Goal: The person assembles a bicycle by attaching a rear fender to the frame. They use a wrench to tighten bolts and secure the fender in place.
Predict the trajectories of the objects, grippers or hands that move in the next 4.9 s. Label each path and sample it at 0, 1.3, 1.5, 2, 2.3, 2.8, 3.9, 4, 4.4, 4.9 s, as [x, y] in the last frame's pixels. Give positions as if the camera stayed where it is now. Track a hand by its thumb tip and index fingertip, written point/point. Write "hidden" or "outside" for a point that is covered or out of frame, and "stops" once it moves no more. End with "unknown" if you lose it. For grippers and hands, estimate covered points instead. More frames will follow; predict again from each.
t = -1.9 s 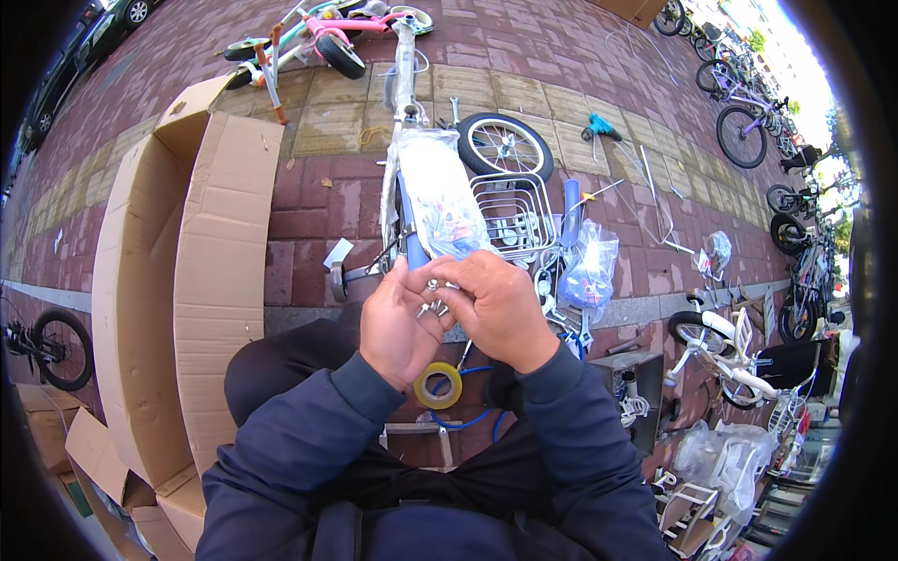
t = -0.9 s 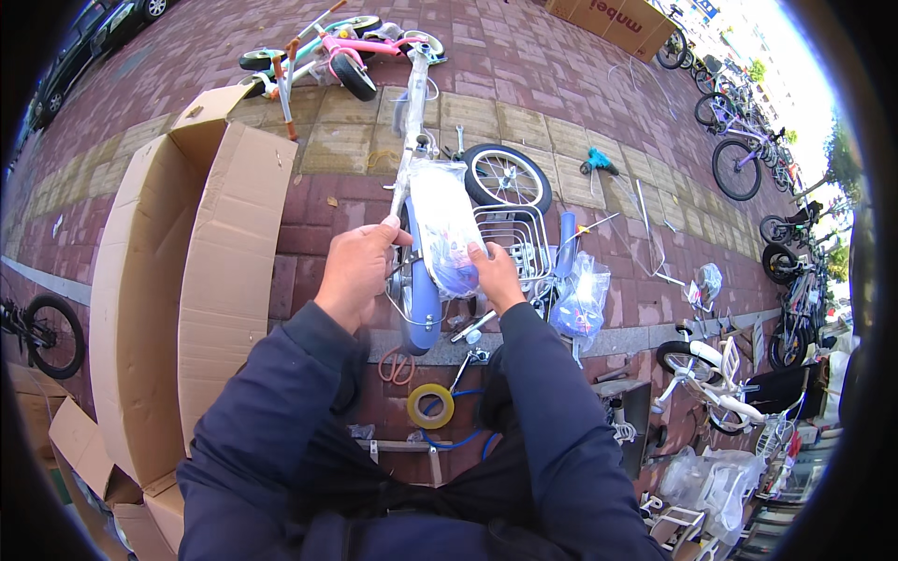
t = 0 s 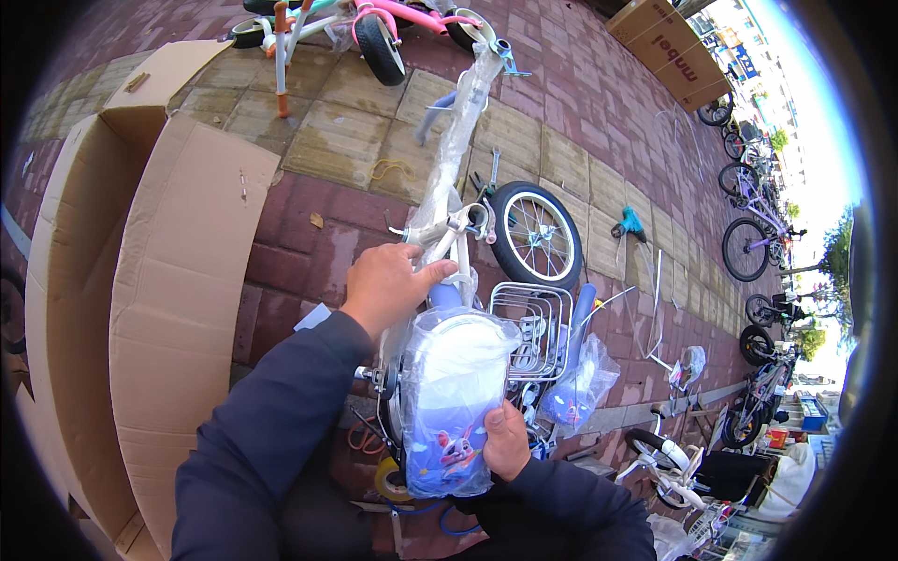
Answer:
plastic-wrapped rear rack seat with rabbit print: [453, 403] [450, 379] [446, 380] [442, 380] [447, 377] [427, 371] [414, 358] [413, 364] [407, 377] [472, 365]
small silver bolt: hidden hidden hidden hidden hidden hidden [429, 394] [433, 398] [424, 395] [535, 331]
left hand: [438, 261]/[414, 260] [442, 289]/[449, 298] [438, 290]/[445, 300] [421, 293]/[431, 306] [421, 291]/[433, 300] [364, 243]/[394, 241] [410, 278]/[410, 294] [404, 294]/[398, 303] [370, 344]/[382, 340] [446, 361]/[440, 371]
right hand: [496, 411]/[467, 399] [484, 279]/[477, 287] [478, 276]/[479, 292] [501, 310]/[483, 329] [479, 324]/[459, 329] [488, 301]/[504, 277] [428, 399]/[436, 380] [427, 407]/[434, 387] [420, 401]/[429, 383] [537, 325]/[526, 325]

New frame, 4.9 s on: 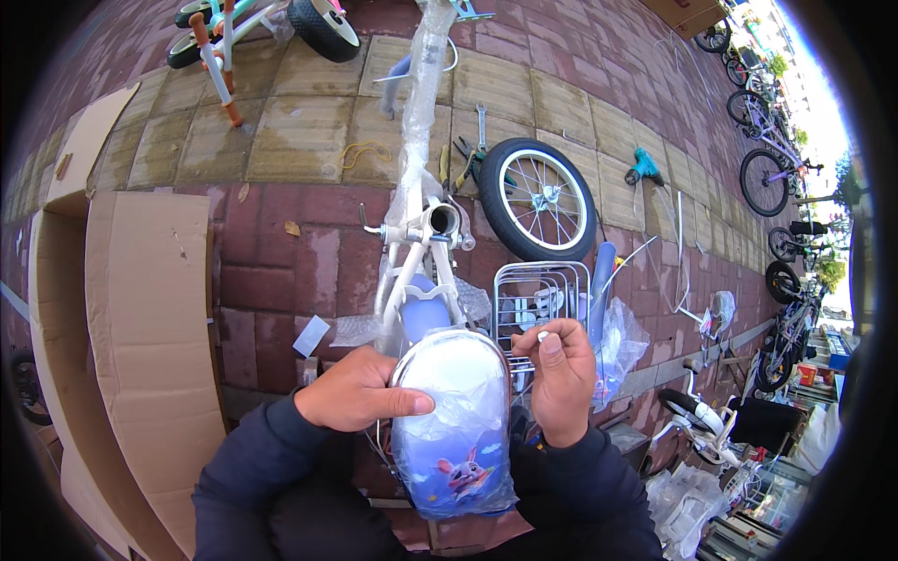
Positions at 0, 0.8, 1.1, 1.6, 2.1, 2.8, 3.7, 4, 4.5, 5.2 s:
plastic-wrapped rear rack seat with rabbit print: [452, 424] [442, 416] stops
small silver bolt: [542, 338] [461, 309] [459, 306] [457, 303] [461, 296] [454, 298] [445, 294] stops
left hand: [433, 399]/[435, 399] [419, 392]/[415, 396] [413, 394]/[414, 398] [397, 374]/[395, 389] [329, 278]/[371, 257] [434, 296]/[437, 284] [419, 295]/[416, 286] [417, 301]/[416, 289] stops
right hand: [543, 333]/[532, 330] [464, 304]/[461, 307] [464, 308]/[460, 303] [471, 310]/[457, 301] [468, 313]/[464, 296] [468, 307]/[452, 299] [460, 304]/[435, 300] [462, 303]/[435, 300] [463, 303]/[434, 307] [464, 301]/[437, 310]

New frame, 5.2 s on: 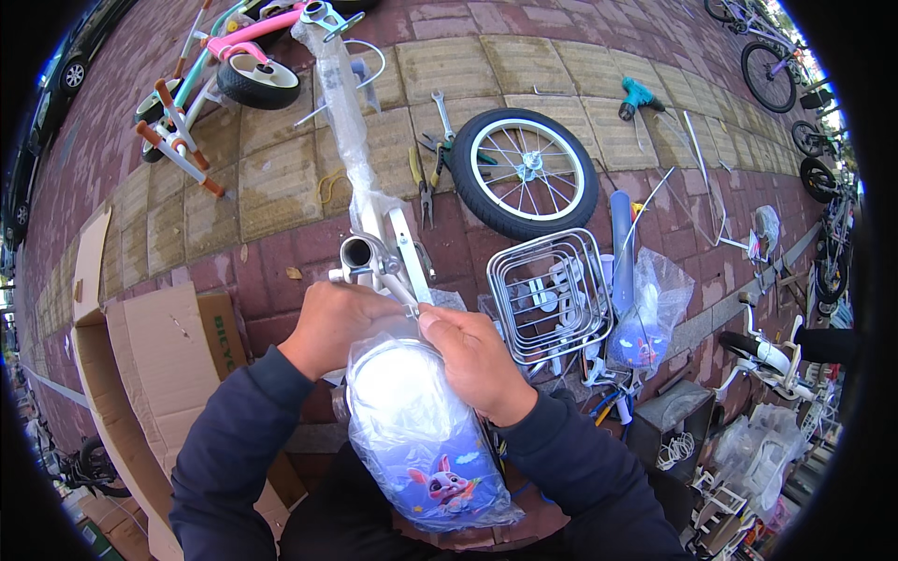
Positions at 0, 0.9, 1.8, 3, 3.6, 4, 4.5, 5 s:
plastic-wrapped rear rack seat with rabbit print: [420, 432] [419, 432] [422, 433] [383, 459] [383, 459] [383, 459] [384, 453] [377, 454]
small silver bolt: hidden hidden hidden hidden [331, 321] [345, 316] [384, 322] [389, 318]
left hand: [398, 324]/[397, 310] [393, 335]/[402, 315] [327, 304]/[346, 294] [333, 334]/[357, 324] [337, 326]/[323, 312] [345, 325]/[346, 322] [379, 334]/[376, 317] [387, 325]/[380, 318]
right hand: [428, 318]/[412, 330] [425, 319]/[411, 314] [435, 315]/[424, 302] [352, 339]/[334, 326] [332, 302]/[338, 305] [410, 280]/[412, 270] [497, 370]/[494, 381] [505, 365]/[492, 373]

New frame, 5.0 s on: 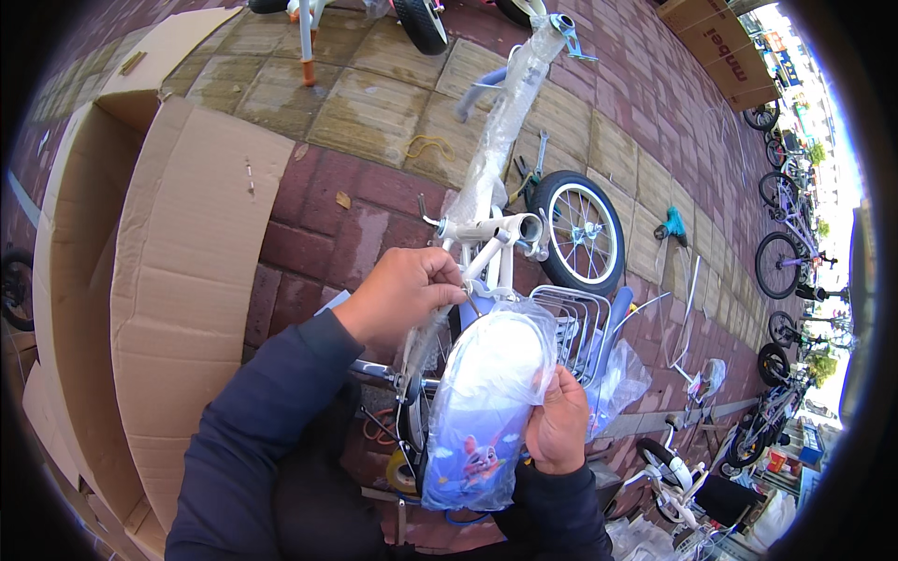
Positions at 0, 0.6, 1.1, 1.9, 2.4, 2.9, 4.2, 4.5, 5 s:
plastic-wrapped rear rack seat with rabbit print: [487, 407] [482, 402] [476, 401] [460, 410] [457, 407] [454, 404] [449, 406] [450, 405] [456, 399]
small silver bolt: [464, 290] [467, 288] [472, 288] [484, 293] [485, 293] [477, 292] stops
left hand: [462, 296]/[454, 286] [468, 288]/[465, 295] [469, 284]/[470, 300] [481, 288]/[477, 304] [481, 285]/[476, 306] [474, 287]/[472, 303] [463, 300]/[460, 295] [471, 297]/[463, 296] [472, 292]/[473, 296]
right hand: [554, 370]/[534, 374] [565, 355]/[547, 364] [495, 297]/[488, 294] [486, 292]/[489, 295] [490, 291]/[496, 300] [488, 287]/[499, 290] [489, 286]/[498, 291] stops

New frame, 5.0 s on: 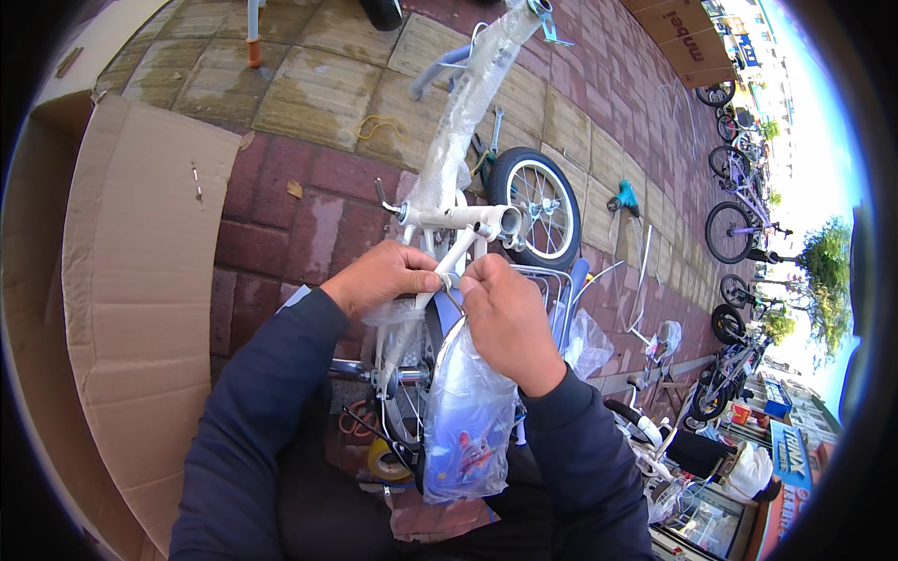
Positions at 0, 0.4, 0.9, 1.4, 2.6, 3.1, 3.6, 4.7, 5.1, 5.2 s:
left hand: [445, 283]/[443, 284] [445, 281]/[435, 295] [446, 275]/[443, 292] [446, 275]/[445, 290] [448, 276]/[443, 290] [446, 275]/[444, 288] [444, 277]/[446, 284] [443, 272]/[444, 286] [443, 264]/[447, 276] [437, 257]/[438, 266]
right hand: [469, 283]/[475, 288] [464, 282]/[467, 286] [453, 290]/[461, 292] [466, 288]/[463, 287] [455, 283]/[465, 296] [455, 287]/[467, 304] [453, 284]/[461, 299] [458, 284]/[467, 282] [475, 257]/[482, 263] [512, 277]/[511, 281]

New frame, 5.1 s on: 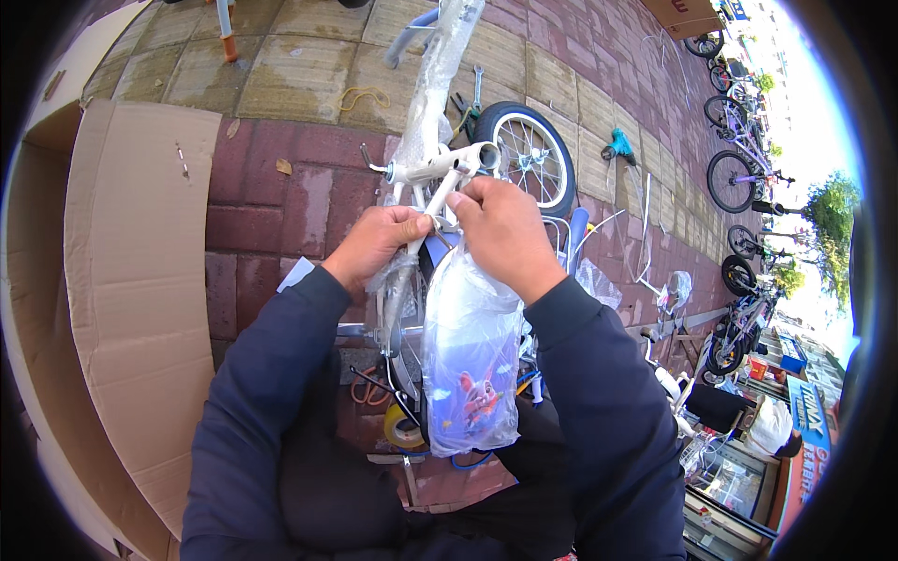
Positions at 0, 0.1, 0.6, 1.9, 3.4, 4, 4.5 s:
handful of small nuts and bolts: hidden hidden hidden hidden [460, 491] [472, 500] [487, 504]
yellow-handled mallet: hidden hidden [543, 446] hidden [543, 409] [535, 454] [535, 454]
blue hose: hidden hidden [457, 458] [457, 458] [457, 458] [505, 428] [510, 414]
left hand: [429, 216]/[436, 230] [422, 210]/[426, 220] [355, 305]/[381, 270] [511, 480]/[512, 479] [469, 477]/[466, 471] [480, 486]/[480, 480] [483, 506]/[497, 495]
right hand: [459, 203]/[468, 211] [497, 218]/[498, 224] [571, 367]/[558, 366] [600, 461]/[588, 450] [466, 395]/[482, 396] [485, 449]/[481, 448] [475, 447]/[479, 446]

